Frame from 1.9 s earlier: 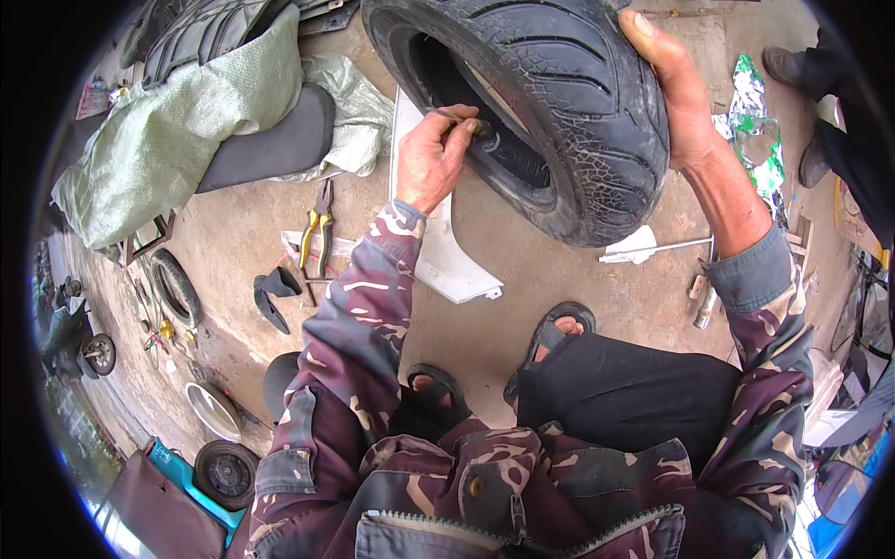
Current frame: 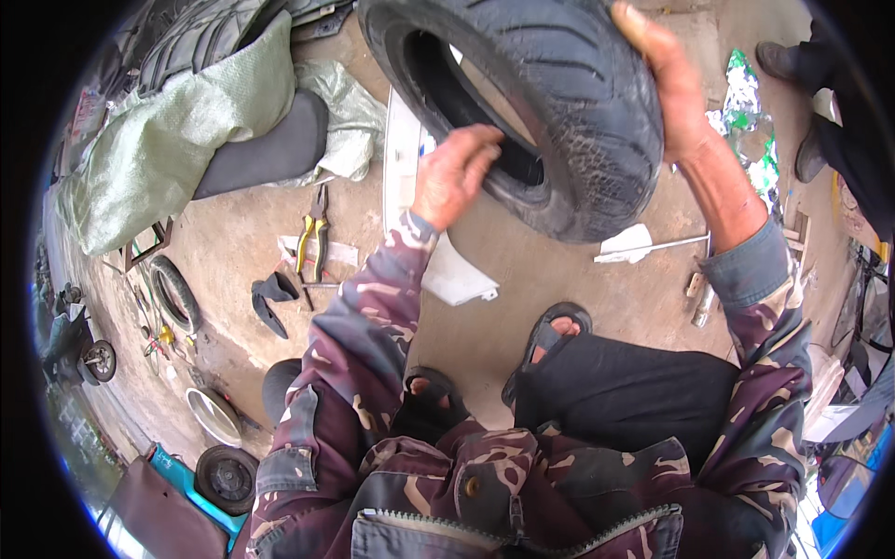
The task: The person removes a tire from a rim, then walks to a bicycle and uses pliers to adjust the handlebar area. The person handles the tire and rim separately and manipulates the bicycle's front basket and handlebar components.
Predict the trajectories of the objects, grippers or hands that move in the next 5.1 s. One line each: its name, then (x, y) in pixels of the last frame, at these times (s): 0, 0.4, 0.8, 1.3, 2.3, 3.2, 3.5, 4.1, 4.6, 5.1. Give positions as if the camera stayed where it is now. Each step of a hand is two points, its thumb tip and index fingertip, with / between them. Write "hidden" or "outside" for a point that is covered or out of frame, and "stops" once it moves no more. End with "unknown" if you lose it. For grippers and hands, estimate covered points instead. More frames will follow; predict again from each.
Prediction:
black scooter tire: (517, 105) (511, 99) (501, 91) (504, 95) (428, 519) (290, 428) (220, 344) (175, 261) (184, 240) (184, 240)
yellow and black handled hand tool: (495, 141) (417, 144) (434, 235) (420, 222) stops
left hand: (476, 134)/(478, 122) (392, 136)/(403, 129) (432, 201)/(429, 208) (432, 162)/(426, 158) (297, 518)/(336, 485) (231, 482)/(238, 453) (184, 391)/(165, 378) (158, 279)/(153, 230) (275, 401)/(287, 367) (293, 399)/(302, 389)
right hand: (613, 17)/(556, 30) (614, 17)/(546, 38) (595, 22)/(534, 41) (584, 34)/(527, 59) outside/(394, 551) outside (312, 534)/(331, 502) (353, 495)/(362, 504) (324, 519)/(256, 470) (443, 516)/(411, 529)

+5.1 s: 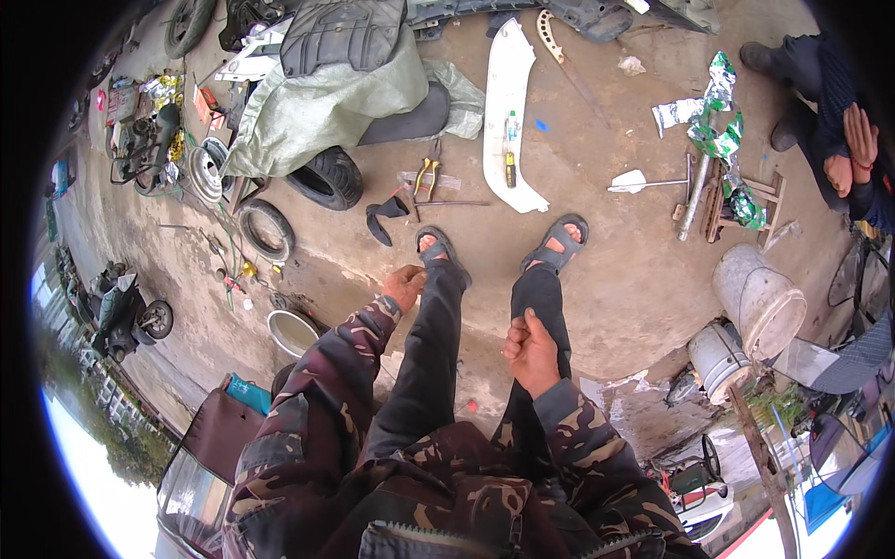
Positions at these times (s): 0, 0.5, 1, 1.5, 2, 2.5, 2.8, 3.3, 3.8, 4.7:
left hand: (423, 274)/(425, 270) (494, 273)/(497, 248) (374, 289)/(368, 288) (362, 345)/(360, 338) (570, 125)/(562, 114) (745, 271)/(738, 244) (670, 353)/(666, 333) (649, 393)/(646, 379) (661, 415)/(659, 406) (643, 494)/(643, 489)
right hand: (533, 311)/(515, 323) (523, 276)/(495, 272) (565, 342)/(531, 327) (619, 370)/(599, 366) (613, 460)/(602, 452) (577, 463)/(570, 452) (575, 479)/(572, 472) (538, 497)/(539, 492) (547, 514)/(549, 510) (583, 536)/(585, 533)

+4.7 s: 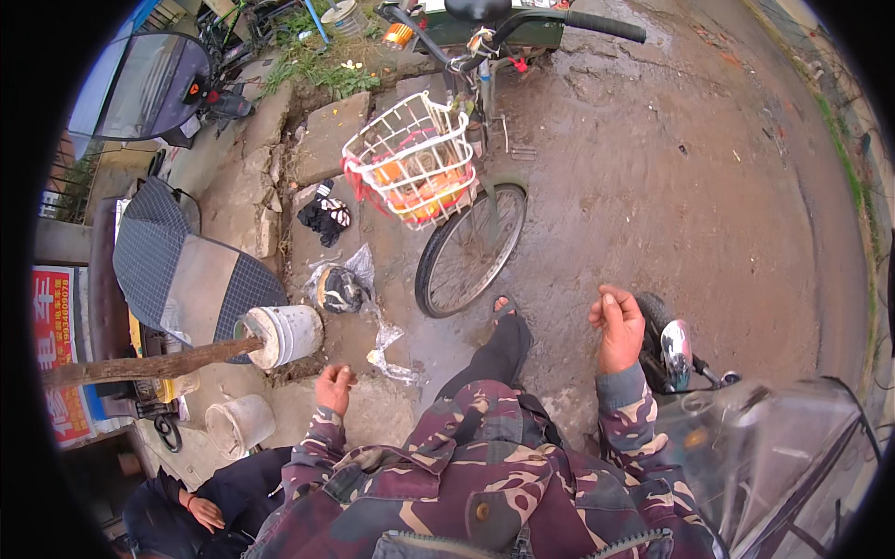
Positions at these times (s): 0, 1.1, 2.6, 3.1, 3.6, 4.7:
left hand: (346, 367)/(349, 368) (417, 195)/(408, 185) (449, 167)/(429, 157) (486, 340)/(477, 337) (539, 413)/(542, 419) (534, 476)/(537, 468)
right hand: (608, 298)/(601, 292) (613, 60)/(598, 23) (612, 37)/(610, 21) (614, 34)/(611, 20) (527, 124)/(537, 126) (339, 362)/(351, 353)

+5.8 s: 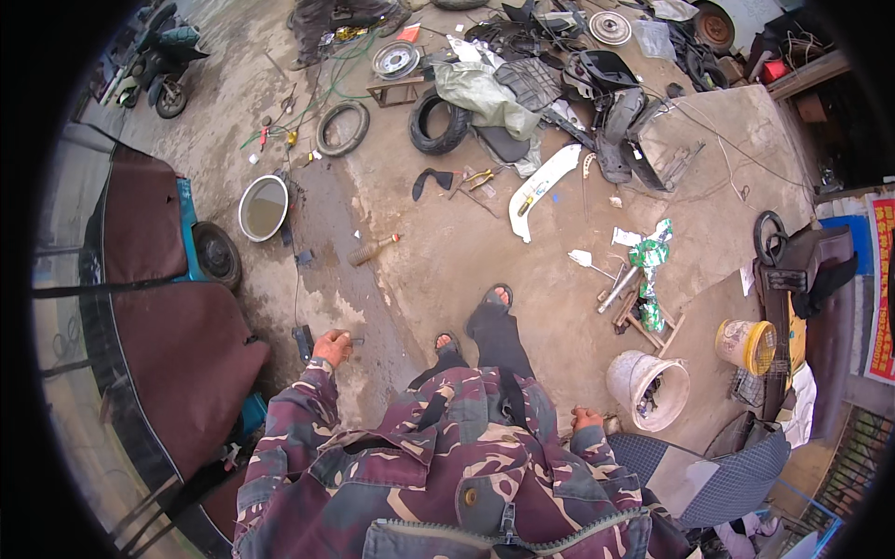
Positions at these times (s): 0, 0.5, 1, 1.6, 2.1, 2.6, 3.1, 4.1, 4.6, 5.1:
yellow-handled pliers: (478, 179) (478, 179) (478, 179) (477, 186) (557, 237) (569, 351) (464, 483) outside outside outside
left hand: (346, 334)/(349, 336) (381, 268)/(379, 275) (458, 201)/(452, 203) (471, 198)/(462, 188) (537, 242)/(542, 252) (541, 231)/(538, 234) (580, 233)/(574, 227) (587, 449)/(585, 441) (507, 467)/(509, 462) (480, 527)/(480, 521)
right hand: (577, 406)/(572, 413) (595, 331)/(589, 340) (541, 416)/(538, 427) (434, 438)/(427, 446) (518, 266)/(530, 277) (532, 322)/(535, 326) (462, 447)/(467, 443) outside/(416, 556) outside outside

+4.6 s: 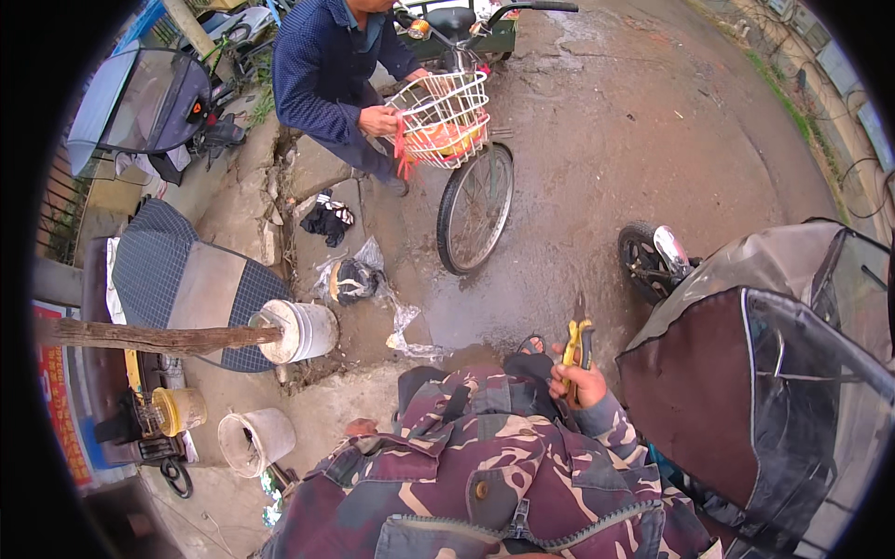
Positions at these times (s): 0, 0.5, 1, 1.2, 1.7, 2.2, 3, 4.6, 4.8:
yellow-handled pliers: (578, 349) (589, 187) (539, 110) (517, 101) (494, 111) (491, 116) (487, 113) (504, 107) (501, 94)
left hand: (373, 427)/(373, 424) (400, 361)/(402, 365) (422, 123)/(417, 121) (439, 104)/(431, 108) (416, 120)/(415, 132) (414, 120)/(413, 131) (418, 123)/(416, 129) (410, 124)/(407, 134) (412, 126)/(409, 134)
right hand: (563, 369)/(555, 347) (582, 223)/(567, 219) (549, 141)/(548, 149) (529, 126)/(527, 131) (500, 126)/(497, 138) (500, 131)/(498, 145) (501, 136)/(500, 139) (520, 125)/(503, 133) (517, 109)/(503, 125)

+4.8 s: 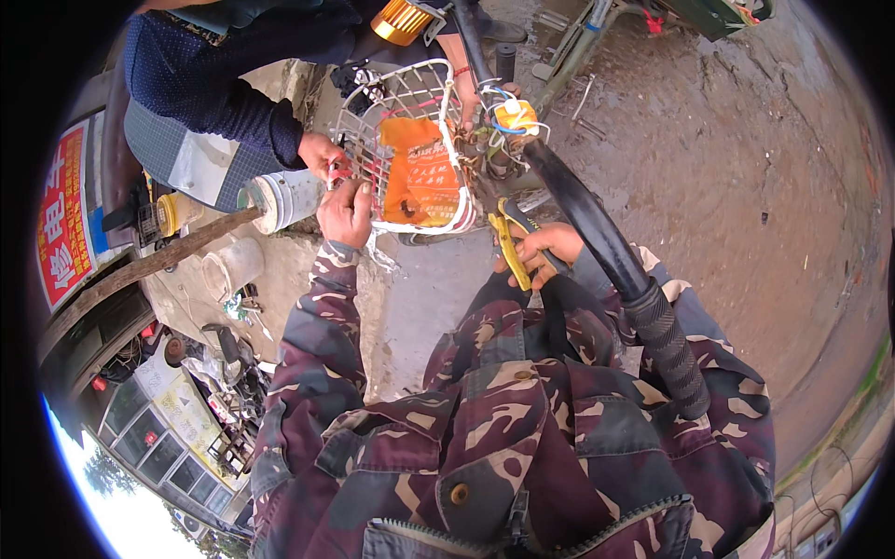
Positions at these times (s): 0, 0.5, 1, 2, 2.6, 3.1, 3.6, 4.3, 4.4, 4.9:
yellow-handled pliers: (509, 232) (498, 220) (501, 229) (504, 213) (520, 196) (518, 197) (542, 193) (536, 201) (535, 200) (534, 213)
left hand: (365, 186)/(367, 184) (367, 188)/(367, 186) (365, 189)/(367, 187) (366, 187)/(369, 186) (363, 179)/(367, 176) (503, 215)/(513, 214) (514, 174)/(533, 171) (515, 178)/(523, 180) (521, 172)/(524, 178) (493, 179)/(516, 179)
right hand: (524, 253)/(498, 245) (503, 233)/(489, 238) (504, 257)/(507, 246) (506, 244)/(516, 210) (541, 224)/(545, 192) (536, 219)/(542, 172) (556, 219)/(555, 184) (537, 228)/(556, 207) (539, 225)/(553, 191) (552, 221)/(548, 231)

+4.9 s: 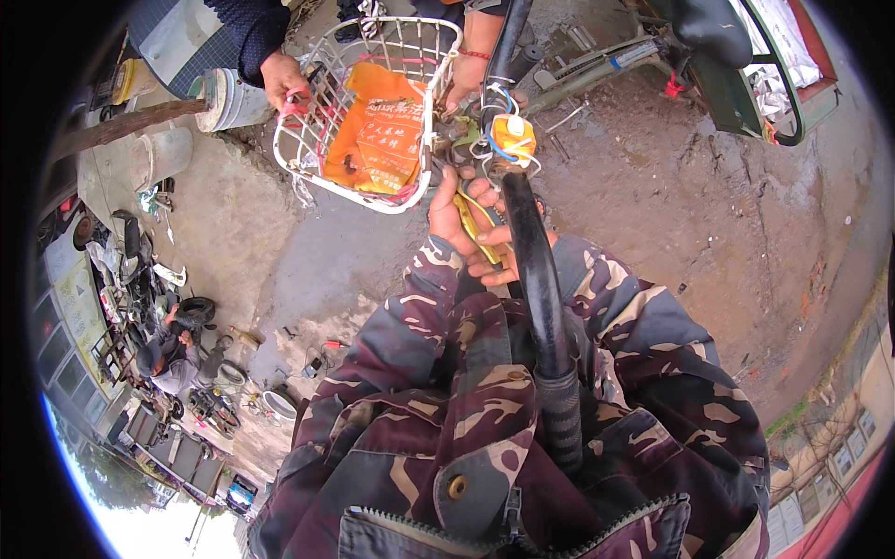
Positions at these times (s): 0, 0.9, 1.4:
yellow-handled pliers: (473, 218) (470, 214) (487, 202)
left hand: (446, 168)/(469, 178) (434, 178)/(476, 176) (469, 174)/(485, 174)
right hand: (489, 236)/(479, 241) (474, 243)/(468, 247) (477, 236)/(523, 189)

